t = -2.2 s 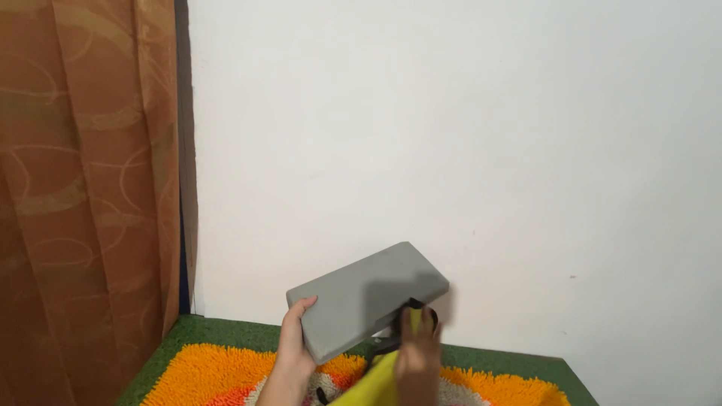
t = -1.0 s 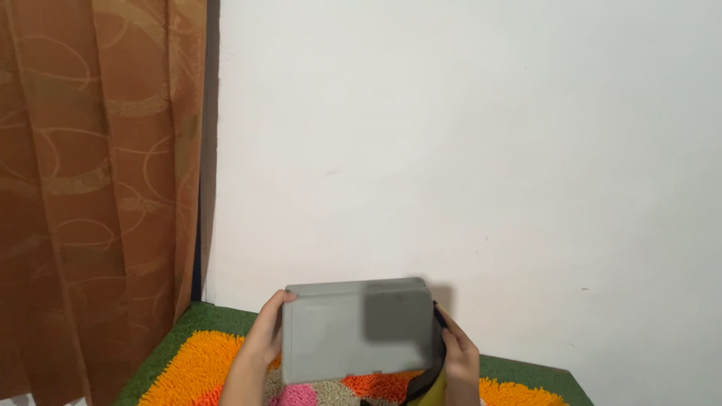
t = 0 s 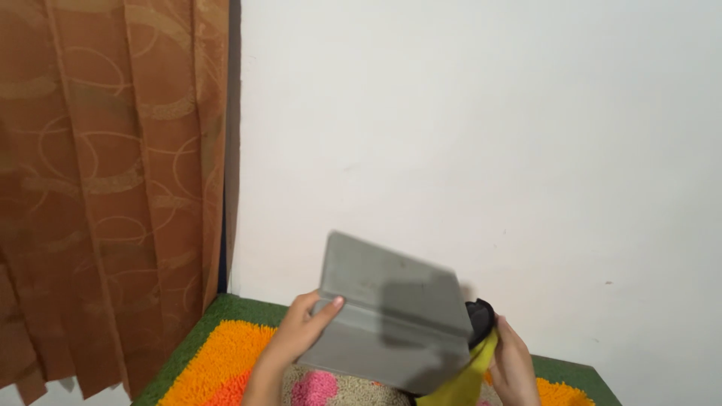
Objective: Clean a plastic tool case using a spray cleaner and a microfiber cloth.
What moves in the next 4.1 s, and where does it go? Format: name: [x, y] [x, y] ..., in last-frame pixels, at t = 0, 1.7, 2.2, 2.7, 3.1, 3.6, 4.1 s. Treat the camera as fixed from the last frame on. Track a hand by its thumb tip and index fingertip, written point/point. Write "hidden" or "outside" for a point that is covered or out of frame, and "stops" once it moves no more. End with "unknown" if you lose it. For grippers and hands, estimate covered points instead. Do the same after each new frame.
gray plastic tool case: [384, 318] [375, 382] [409, 362] [389, 340] [396, 321] [366, 340] [372, 354]
yellow and black microfiber cloth: [468, 363] hidden [439, 334] [439, 349] [471, 342] [408, 348] [378, 372]
left hand: [340, 301]/[346, 303] [394, 385]/[391, 357] [384, 391]/[386, 377] [379, 372]/[355, 370] [361, 334]/[362, 305] [326, 294]/[334, 311] [339, 302]/[343, 309]

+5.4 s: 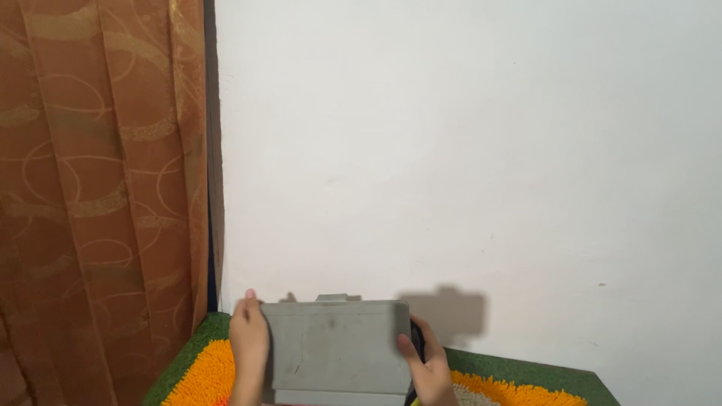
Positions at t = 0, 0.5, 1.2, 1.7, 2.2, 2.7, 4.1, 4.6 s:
gray plastic tool case: [336, 352] [329, 381] [319, 383] [317, 375] [320, 369] [318, 377] [349, 350] [330, 341]
yellow and black microfiber cloth: [415, 359] [391, 362] [363, 340] [360, 355] [357, 355] [366, 360] [353, 344] [346, 331]
left hand: [252, 292]/[266, 310] [359, 320]/[353, 329] [353, 317]/[353, 334] [311, 301]/[313, 324] [318, 301]/[319, 324] [348, 312]/[345, 329] [312, 305]/[329, 303] [292, 296]/[308, 297]
right hand: [405, 336]/[403, 321] [378, 356]/[375, 331] [382, 356]/[366, 326] [373, 375]/[355, 356] [372, 369]/[361, 345] [380, 364]/[366, 340] [365, 356]/[359, 326] [356, 326]/[346, 290]

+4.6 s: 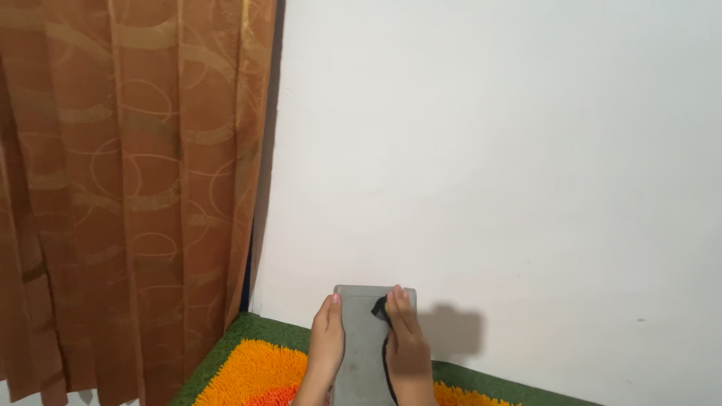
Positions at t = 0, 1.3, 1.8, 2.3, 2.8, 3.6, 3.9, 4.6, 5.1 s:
gray plastic tool case: [368, 344] [380, 338] [381, 332] [362, 343] [356, 347] [359, 352] [365, 352] [370, 359] [362, 355]
yellow and black microfiber cloth: [386, 336] [369, 361] [381, 358] [387, 360] [385, 367] [376, 375] [370, 393] outside [376, 402]
left hand: [335, 296]/[347, 300] [344, 298]/[356, 312] [339, 298]/[354, 311] [323, 294]/[332, 299] [312, 292]/[325, 304] [315, 296]/[327, 307] [316, 297]/[327, 308] [315, 298]/[324, 310] [316, 301]/[329, 304]
right hand: [396, 332]/[389, 296] [368, 361]/[362, 339] [359, 350]/[355, 327] [384, 317]/[385, 300] [379, 330]/[378, 316] [372, 331]/[366, 319] [371, 365]/[363, 348] [368, 399]/[363, 389] [374, 405]/[372, 394]

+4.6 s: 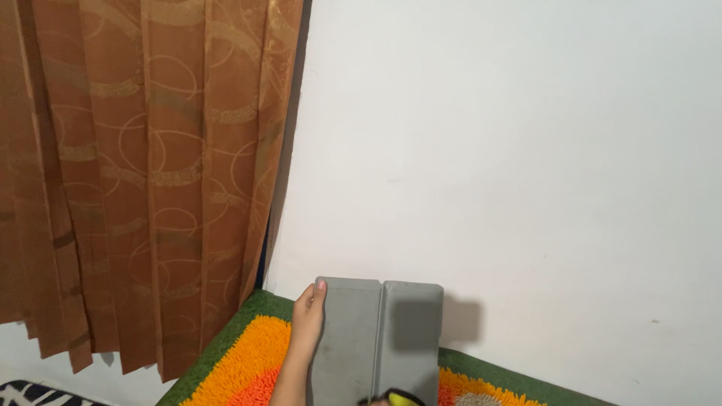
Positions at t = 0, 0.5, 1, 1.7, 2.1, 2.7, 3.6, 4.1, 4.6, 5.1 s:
gray plastic tool case: [376, 343] [367, 339] [368, 336] [374, 333] [375, 335] [372, 329] [354, 323] [371, 339] [365, 348] [363, 351]
yellow and black microfiber cloth: [397, 398] [380, 384] [388, 379] [399, 371] [362, 397] [380, 397] [453, 355] [444, 377] [428, 394] [421, 387]
left hand: [322, 282]/[331, 294] [323, 284]/[336, 288] [322, 287]/[335, 294] [322, 295]/[338, 300] [314, 297]/[332, 301] [319, 288]/[336, 290] [283, 271]/[310, 272] [304, 279]/[316, 292] [305, 277]/[297, 294] [310, 272]/[300, 264]

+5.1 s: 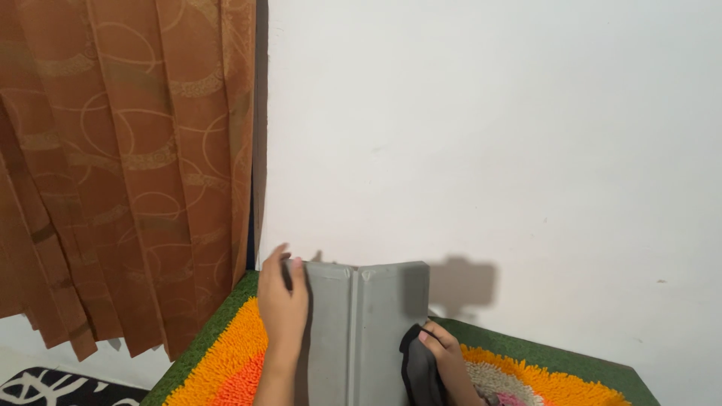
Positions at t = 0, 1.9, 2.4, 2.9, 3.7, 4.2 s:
gray plastic tool case: [358, 336] [347, 339] [349, 337] [346, 316] [384, 345] [377, 336]
yellow and black microfiber cloth: [420, 368] [406, 359] [459, 404] outside outside hidden
left hand: [297, 259]/[287, 250] [334, 274]/[334, 279] [335, 274]/[334, 280] [310, 287]/[316, 288] [314, 322]/[331, 312] [287, 367]/[321, 325]
right hand: [421, 335]/[419, 341] [410, 319]/[414, 290] unknown

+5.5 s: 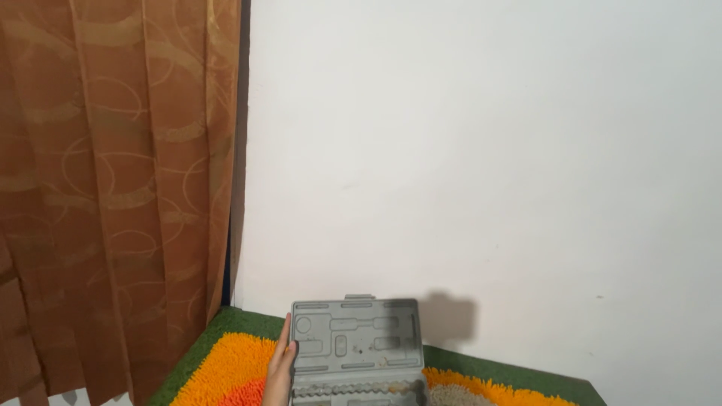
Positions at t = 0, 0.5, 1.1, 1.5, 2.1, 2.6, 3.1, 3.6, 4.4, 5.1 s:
spray bottle with purple nozzle: hidden [537, 379] [340, 363] [383, 367] [437, 366] [425, 369] [380, 376] [349, 392] [397, 395] [437, 394]
left hand: [294, 336]/[290, 315] [296, 339]/[294, 318] [293, 335]/[291, 311] [293, 338]/[292, 314] [293, 334]/[291, 314] [282, 326]/[277, 306] [280, 327]/[281, 305] [273, 327]/[280, 304] [276, 325]/[282, 303] [284, 330]/[282, 308]

